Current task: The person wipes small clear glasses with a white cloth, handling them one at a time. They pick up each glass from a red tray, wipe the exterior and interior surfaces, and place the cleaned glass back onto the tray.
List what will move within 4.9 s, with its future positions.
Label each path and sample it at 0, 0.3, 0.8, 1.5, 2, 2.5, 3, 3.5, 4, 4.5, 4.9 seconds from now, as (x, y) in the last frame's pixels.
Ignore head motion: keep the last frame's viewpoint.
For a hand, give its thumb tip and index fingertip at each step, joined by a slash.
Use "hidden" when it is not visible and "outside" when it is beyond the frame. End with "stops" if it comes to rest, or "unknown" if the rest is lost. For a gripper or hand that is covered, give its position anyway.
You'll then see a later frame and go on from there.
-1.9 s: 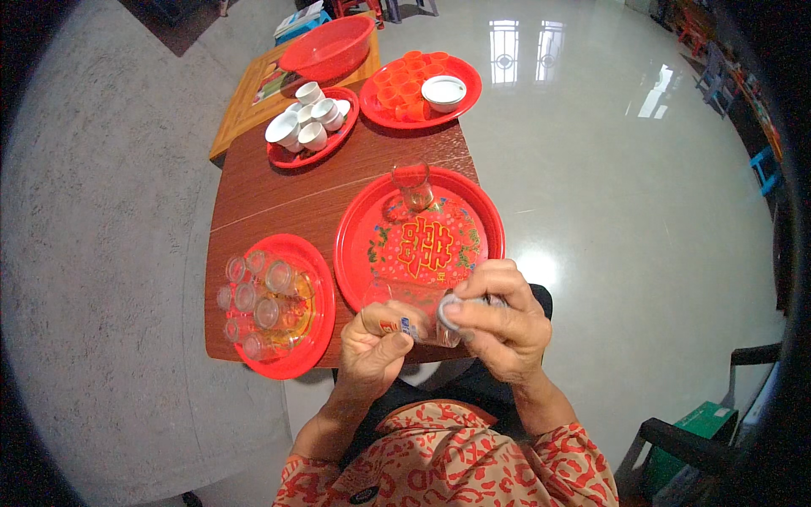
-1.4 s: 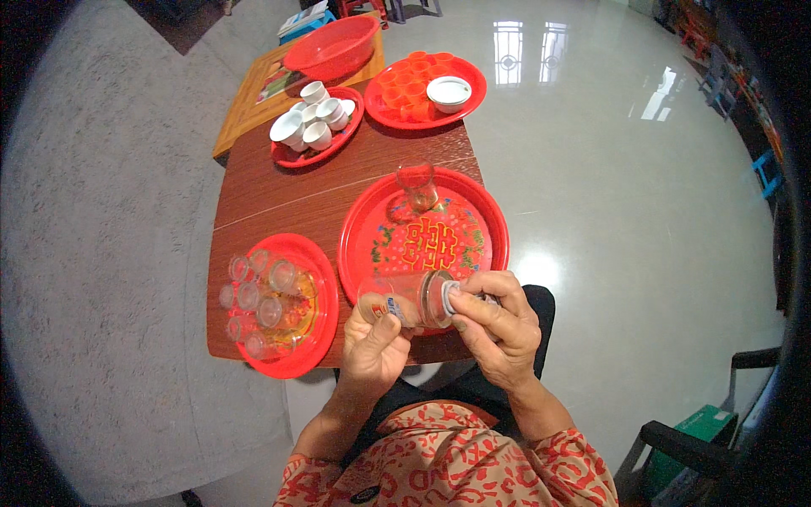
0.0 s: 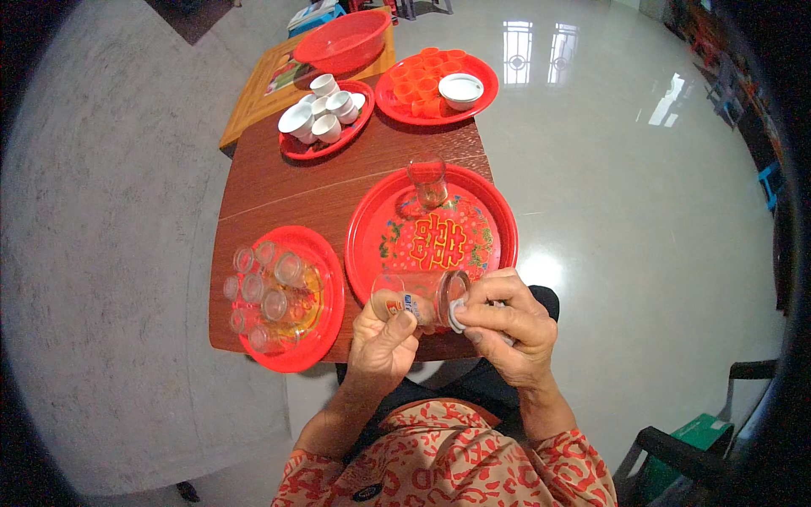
clear glass with printed logo: (421, 302) (417, 299) (412, 297) (415, 291) (414, 279) (415, 281) (442, 314) (441, 323) (460, 342) (438, 312) (447, 310)
white cloth: (464, 316) (457, 318) (452, 306) (464, 280) (446, 282) (448, 294) (448, 295) (436, 322) (449, 308) (437, 323) (483, 298)
left hand: (404, 317)/(407, 308) (412, 318)/(411, 309) (420, 320)/(414, 312) (399, 301)/(401, 297) (398, 290)/(405, 280) (413, 296)/(415, 292) (441, 340)/(435, 330) (450, 362)/(444, 351) (455, 380)/(448, 368) (442, 340)/(440, 326) (445, 339)/(436, 329)
right hand: (463, 331)/(459, 310) (453, 332)/(454, 317) (450, 327)/(448, 310) (466, 299)/(465, 273) (437, 303)/(436, 285) (448, 310)/(443, 297) (461, 307)/(449, 289) (450, 333)/(436, 315) (461, 320)/(441, 298) (454, 347)/(435, 327) (479, 310)/(474, 288)

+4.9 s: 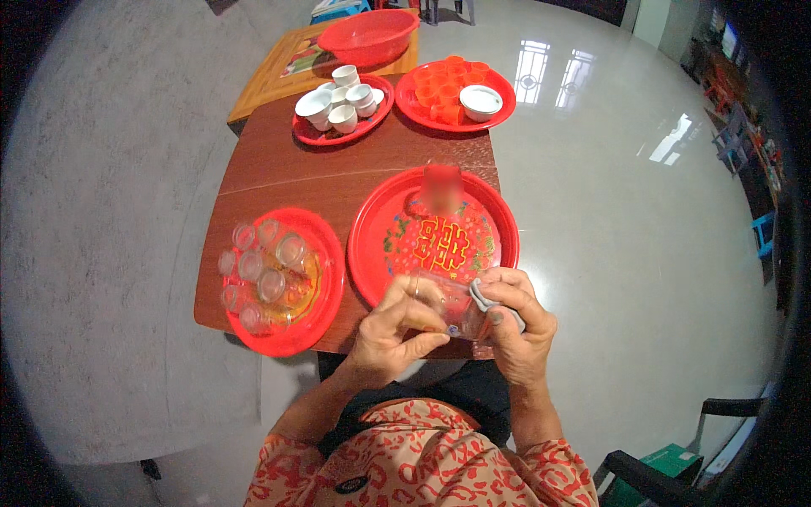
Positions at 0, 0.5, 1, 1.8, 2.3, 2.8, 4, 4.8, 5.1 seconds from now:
clear glass with printed logo: (450, 308) (430, 290) (431, 297) (438, 311) (438, 315) (448, 309) (437, 313) (430, 285) (433, 287)
white cloth: (487, 299) (456, 312) (443, 310) (456, 287) (460, 305) (466, 282) (462, 299) (461, 332) (460, 337)
left hand: (445, 336)/(438, 325) (437, 318)/(410, 276) (438, 329)/(412, 280) (446, 340)/(413, 278) (446, 353)/(413, 269) (444, 344)/(427, 283) (428, 332)/(404, 310) (424, 310)/(398, 289) (432, 315)/(400, 298)
right hand: (481, 310)/(480, 289) (453, 328)/(458, 307) (449, 326)/(446, 305) (455, 313)/(454, 283) (464, 317)/(459, 294) (465, 300)/(468, 272) (471, 311)/(458, 286) (483, 289)/(458, 264) (482, 299)/(463, 270)

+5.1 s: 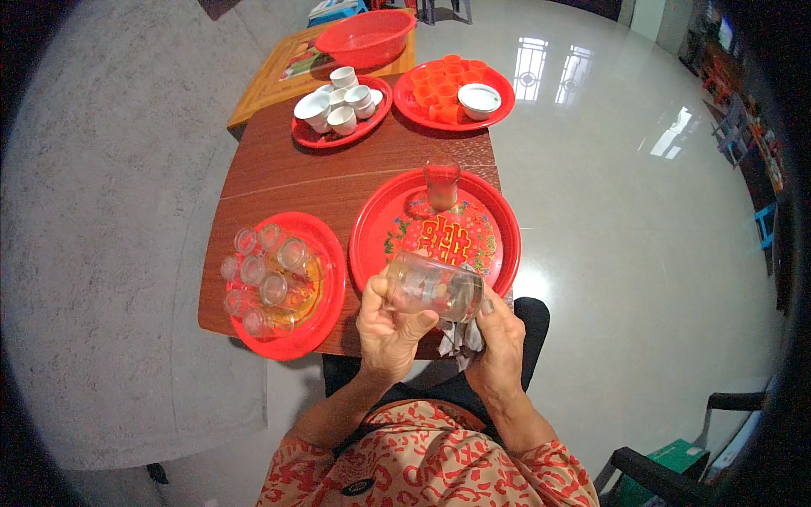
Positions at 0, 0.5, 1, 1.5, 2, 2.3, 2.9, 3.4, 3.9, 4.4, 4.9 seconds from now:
clear glass with printed logo: (435, 288) (427, 288) (423, 283) (422, 291) (406, 316) (345, 332) (297, 299) (297, 297) (305, 291) (298, 285) (303, 284)
white cloth: (463, 337) (460, 338) (465, 320) (483, 322) (482, 326) (418, 330) (357, 324) (355, 323) (354, 315) (349, 312) (346, 312)
left hand: (434, 315)/(402, 298) (435, 313)/(402, 300) (428, 306)/(399, 298) (431, 307)/(388, 247) (435, 329)/(391, 274) (374, 342)/(344, 300) (336, 311)/(294, 287) (333, 310)/(294, 289) (336, 307)/(296, 284) (332, 306)/(293, 286) (321, 316)/(290, 293)
right hand: (484, 299)/(465, 270) (475, 317)/(465, 287) (465, 334)/(461, 310) (451, 328)/(475, 269) (469, 328)/(475, 277) (392, 345)/(389, 291) (346, 337)/(338, 288) (344, 335)/(340, 287) (347, 327)/(338, 283) (345, 321)/(334, 279) (344, 321)/(335, 279)

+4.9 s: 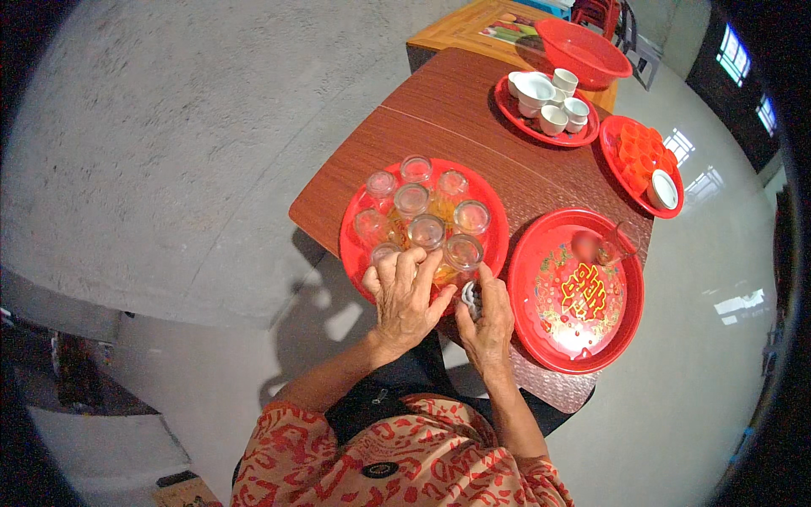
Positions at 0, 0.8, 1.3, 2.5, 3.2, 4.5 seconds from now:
white cloth: (471, 299) (465, 303) (460, 305) (451, 310) (450, 305) (595, 392)
left hand: (448, 289)/(439, 251) (372, 262)/(348, 230) (377, 240)/(365, 202) (394, 278)/(359, 234) (417, 261)/(408, 226) (594, 269)/(610, 231)
right hand: (462, 304)/(483, 263) (454, 321)/(453, 296) (453, 323)/(446, 295) (451, 323)/(450, 287) (449, 318)/(451, 280) (586, 396)/(587, 380)

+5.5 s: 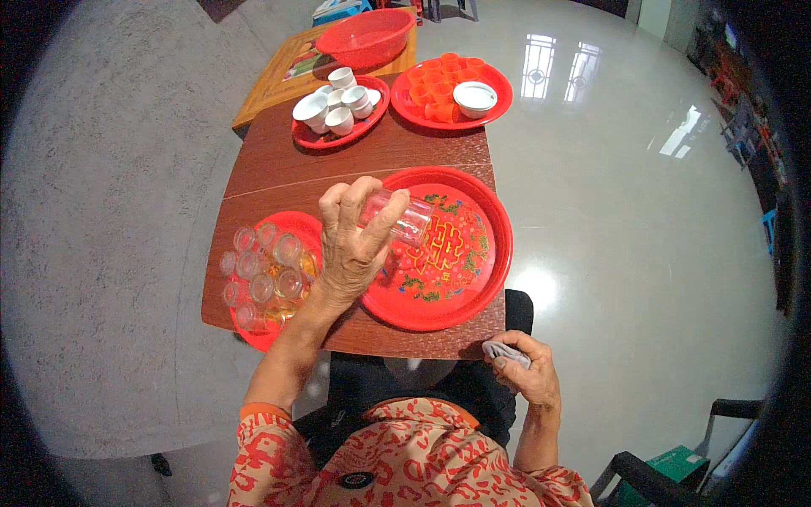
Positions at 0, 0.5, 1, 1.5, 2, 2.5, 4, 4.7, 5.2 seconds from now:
clear drinking glass: (398, 217) (391, 225) (421, 267) (431, 297) (428, 302) (427, 302) (431, 310) (431, 313) (439, 328)
white cloth: (507, 354) (502, 344) (511, 301) (472, 296) (459, 324) (460, 312) (470, 327) (473, 322) (476, 345)
left hand: (382, 226)/(405, 196) (379, 235)/(391, 204) (438, 293)/(427, 250) (433, 321)/(440, 269) (431, 325)/(441, 274) (428, 325)/(434, 277) (436, 330)/(438, 282) (435, 334)/(439, 288) (436, 344)/(448, 299)
right hand: (494, 361)/(491, 347) (489, 350)/(487, 337) (501, 304)/(505, 289) (468, 317)/(459, 288) (462, 344)/(447, 319) (464, 338)/(446, 309) (466, 348)/(451, 317) (481, 354)/(455, 313) (475, 371)/(449, 339)

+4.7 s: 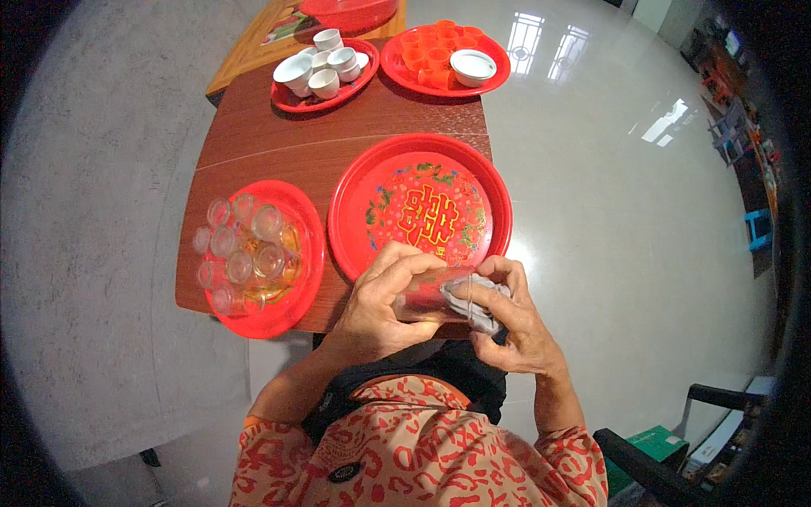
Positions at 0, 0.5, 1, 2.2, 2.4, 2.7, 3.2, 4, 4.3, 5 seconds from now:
clear drinking glass: (435, 294) (443, 309) (443, 298) (443, 319) (438, 316) (432, 303) (437, 283) (446, 295) (438, 285) (438, 282)
white cloth: (475, 302) (479, 327) (471, 307) (477, 330) (488, 301) (477, 310) (479, 305) (467, 275) (461, 295) (445, 292)
left hand: (435, 315)/(441, 265) (435, 325)/(451, 278) (440, 316)/(446, 270) (442, 340)/(455, 287) (443, 347)/(451, 290) (434, 337)/(443, 276) (451, 316)/(444, 257) (438, 313)/(446, 267) (423, 307)/(436, 262) (427, 299)/(433, 258)
right hand: (482, 335)/(457, 293) (478, 354)/(452, 321) (469, 331)/(449, 297) (479, 349)/(450, 327) (477, 321)/(451, 299) (474, 335)/(453, 302) (453, 323)/(457, 304) (464, 296)/(464, 275) (452, 319)/(448, 299) (439, 313)/(436, 293)

